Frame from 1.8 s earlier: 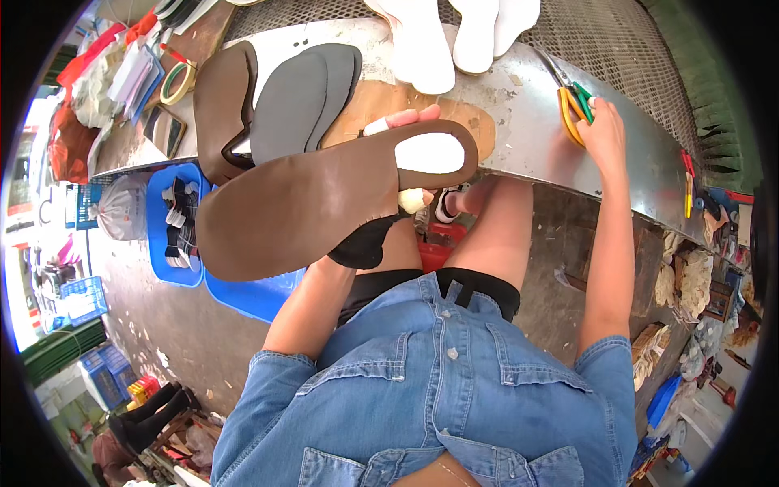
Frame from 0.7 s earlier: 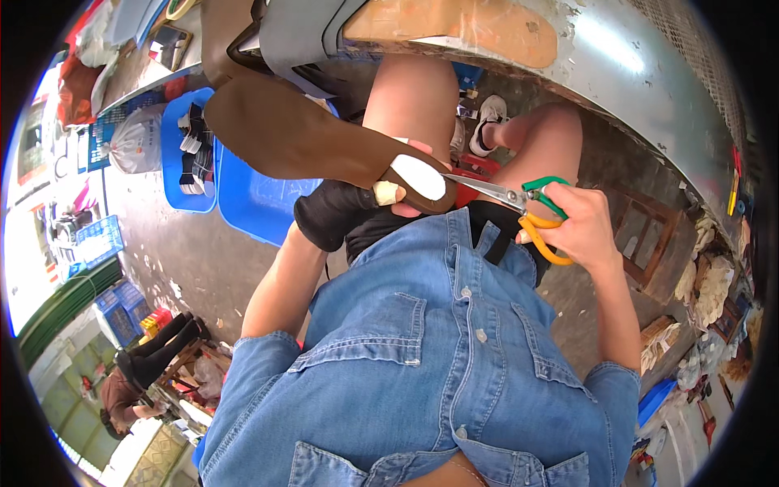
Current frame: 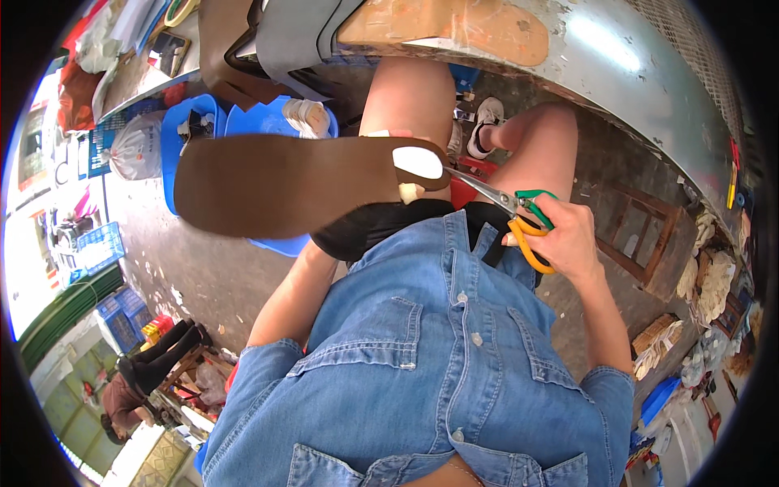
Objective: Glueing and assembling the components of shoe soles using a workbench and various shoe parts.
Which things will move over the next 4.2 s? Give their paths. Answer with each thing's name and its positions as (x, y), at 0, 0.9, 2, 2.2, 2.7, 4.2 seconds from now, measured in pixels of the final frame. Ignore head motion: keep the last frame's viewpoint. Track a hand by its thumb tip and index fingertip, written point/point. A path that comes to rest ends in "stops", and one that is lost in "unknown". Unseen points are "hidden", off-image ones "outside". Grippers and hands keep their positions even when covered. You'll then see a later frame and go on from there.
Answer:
scissors with yellow and green handles: (509, 205) (634, 74) (679, 37) stops
brown covered sole with white heel patch: (316, 180) (419, 85) (536, 83) (512, 68) (515, 41) (583, 24)
left hand: (421, 194)/(407, 134) (492, 216)/(528, 133) (520, 60)/(522, 63) (495, 41)/(500, 45) (494, 27)/(498, 24) (587, 1)/(571, 9)
right hand: (511, 239)/(533, 212) (645, 105)/(661, 100) outside (554, 2)/outside (555, 37)/(558, 22) (618, 11)/outside

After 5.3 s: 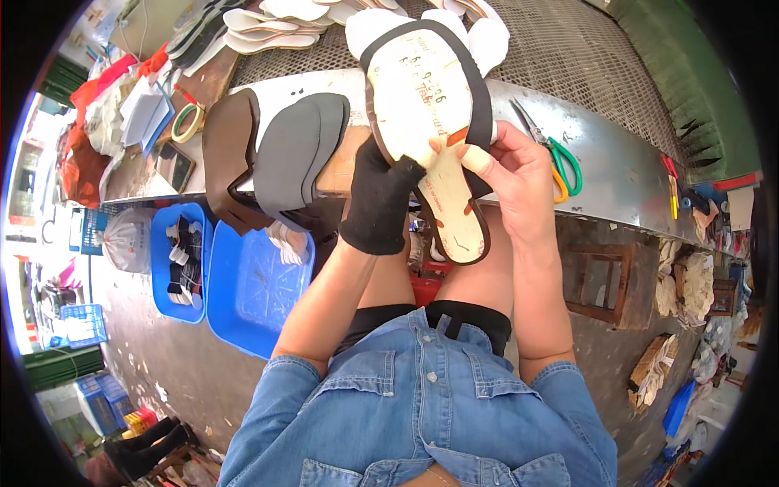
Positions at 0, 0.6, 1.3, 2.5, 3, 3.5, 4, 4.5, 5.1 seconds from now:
brown covered sole with white heel patch: (436, 136) (416, 128) (452, 117) (451, 156) (450, 160) (439, 172) (424, 159) (443, 151) (426, 153)
left hand: (424, 137)/(422, 112) (378, 97)/(415, 87) (459, 171)/(428, 119) (452, 187)/(433, 137) (455, 190)/(429, 146) (447, 169)/(421, 164) (407, 130)/(418, 115) (433, 160)/(428, 133) (393, 112)/(410, 95)
right hand: (466, 156)/(460, 139) (458, 173)/(459, 168) (464, 152)/(471, 154) (508, 172)/(516, 168) (496, 173)/(512, 167) (494, 183)/(499, 174) (450, 202)/(442, 185) (472, 129)/(463, 153) (454, 197)/(451, 179)

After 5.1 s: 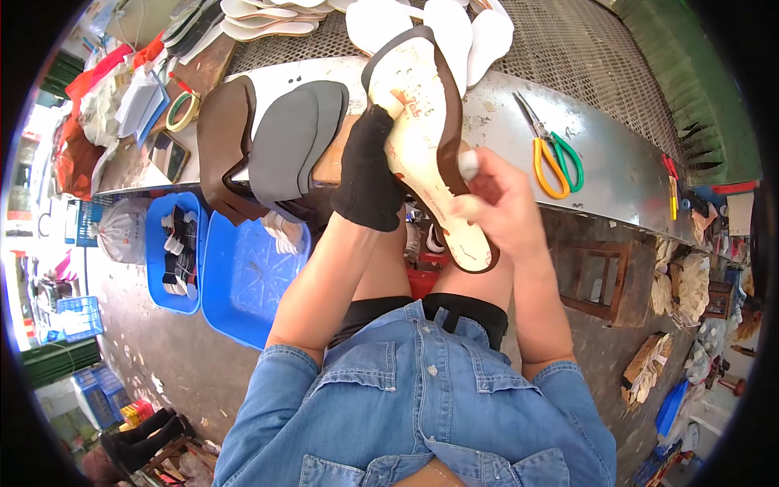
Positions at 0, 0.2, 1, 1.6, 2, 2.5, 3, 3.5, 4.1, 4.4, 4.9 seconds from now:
brown covered sole with white heel patch: (426, 144) (422, 143) (580, 117) (612, 140) stops
brown leather cover with grey backing: (284, 144) (284, 144) (284, 144) (284, 144) (283, 144) (323, 142) (453, 174) (461, 179) (431, 153) (446, 157) (553, 178)
brown leather cover with grey backing: (330, 113) (330, 113) (330, 113) (330, 113) (330, 113) hidden hidden hidden (420, 132) (432, 132) (249, 166)
left hand: (392, 101)/(410, 83) (389, 90)/(407, 76) (438, 166)/(442, 148) (272, 119)/(253, 115) (274, 118)/(254, 114) (311, 132)/(318, 112) (427, 188)/(432, 172) (399, 196)/(405, 183) (438, 190)/(426, 179) (440, 190)/(434, 172) (191, 198)/(202, 174)
right hand: (454, 190)/(452, 171) (456, 210)/(457, 193) (567, 176)/(590, 154) (556, 175)/(563, 160) (441, 206)/(442, 190) (401, 159)/(405, 123) (485, 169)/(488, 141) (491, 170)/(496, 134) (461, 188)/(458, 173) (461, 190)/(458, 170) (621, 190)/(614, 170)

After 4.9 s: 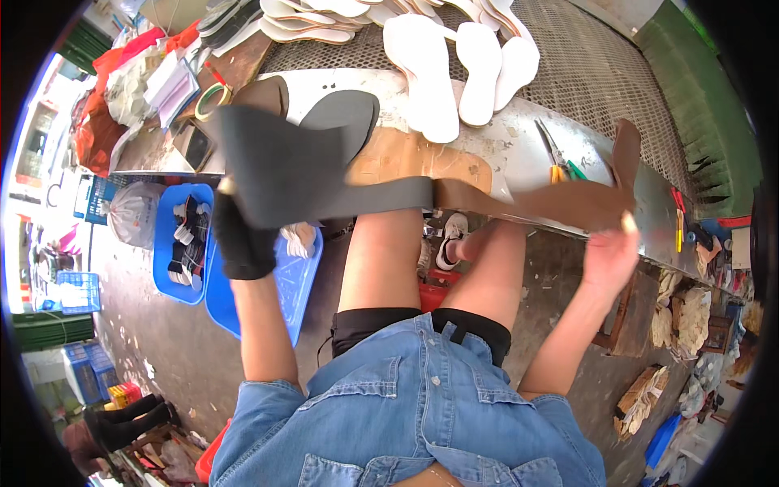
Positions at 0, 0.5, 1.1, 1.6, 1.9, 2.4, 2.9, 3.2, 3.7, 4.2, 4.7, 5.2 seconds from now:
brown leather cover with grey backing: (566, 205) (585, 206) (411, 179) (414, 158) (438, 152) (457, 131) (424, 131) (430, 124) (421, 107) (407, 119) (441, 124) (432, 164)
brown leather cover with grey backing: (282, 164) (293, 146) stops
white insole with printed cream underside: (430, 77) (430, 77) (421, 58) (490, 63) (549, 129) (500, 202) (471, 181) (470, 181) (475, 116) (459, 121) (499, 138) (484, 167)
left hand: (223, 187)/(237, 165) (293, 99)/(286, 81) (394, 176)/(411, 159) (391, 157)/(399, 146) (403, 133)/(416, 132) (422, 113)/(443, 111) (412, 111)/(450, 120) (422, 113)/(459, 129) (430, 120)/(456, 104) (437, 147)/(452, 141) (470, 186)/(471, 164) (338, 29)/(432, 13)
right hand: (628, 219)/(623, 200) (611, 211)/(618, 204) (430, 94)/(448, 71) (488, 84)/(487, 67) (547, 159)/(546, 134) (522, 236)/(509, 200) (486, 214)/(482, 186) (485, 213)/(482, 186) (504, 205)/(499, 198) (487, 194)/(485, 190) (507, 172)/(501, 146) (492, 212)/(484, 185)

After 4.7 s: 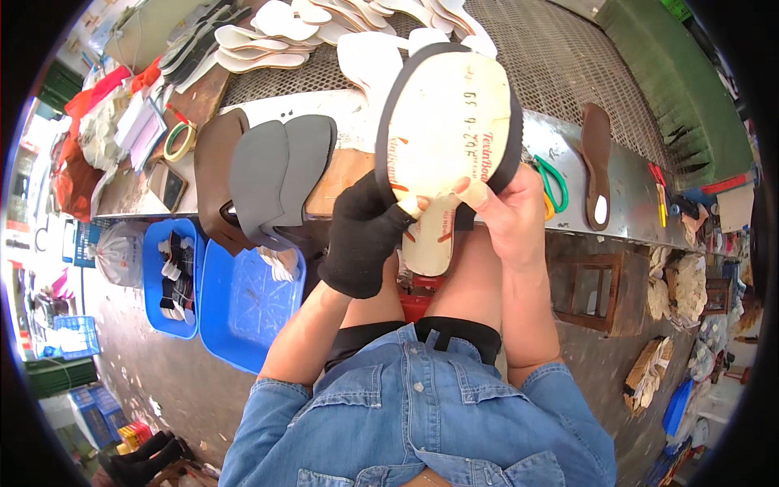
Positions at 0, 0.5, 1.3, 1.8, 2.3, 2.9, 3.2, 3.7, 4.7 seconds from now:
brown leather cover with grey backing: (387, 146) (386, 186) (433, 180) (418, 186) (408, 161) (441, 195) (477, 152) (493, 159) (454, 204)
white insole with printed cream underside: (448, 152) (440, 183) (456, 183) (451, 179) (443, 180) (448, 222) (436, 173) (438, 182) (425, 202)
left hand: (425, 205)/(426, 181) (263, 72)/(358, 34) (428, 235)/(413, 212) (409, 201)/(421, 195) (404, 198)/(403, 175) (421, 199)/(402, 134) (427, 199)/(420, 180) (430, 187)/(423, 141) (415, 195)/(423, 165)
right hand: (459, 188)/(452, 160) (452, 228)/(442, 200) (479, 194)/(465, 153) (471, 192)/(459, 164) (458, 202)/(449, 170) (468, 218)/(460, 192) (512, 177)/(518, 173) (476, 192)/(487, 207) (437, 229)/(441, 204)

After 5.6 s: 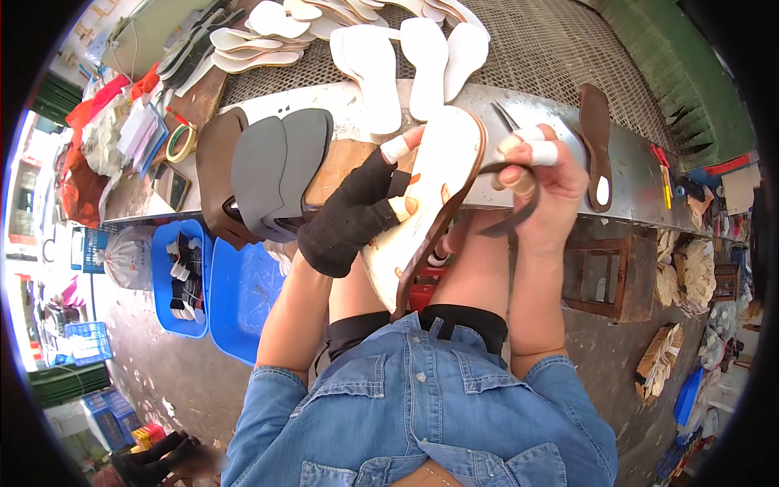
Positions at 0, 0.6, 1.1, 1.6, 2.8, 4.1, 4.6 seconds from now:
brown leather cover with grey backing: (448, 213) (455, 247) (404, 165) (395, 127) (436, 198) (428, 244) (423, 252)
white insole with printed cream underside: (426, 201) (427, 221) (405, 128) (374, 152) (401, 139) (413, 139) (418, 147)
left hand: (414, 207)/(414, 136) (402, 232)/(440, 167) (379, 137)/(398, 140) (360, 149)/(366, 123) (380, 208)/(390, 149) (404, 166)/(405, 139) (410, 182)/(426, 154)
right hand: (501, 172)/(519, 134) (508, 169)/(508, 149) (469, 175)/(484, 160) (468, 188)/(476, 166) (447, 179)/(446, 161) (444, 155)/(455, 159) (432, 139)/(440, 154)

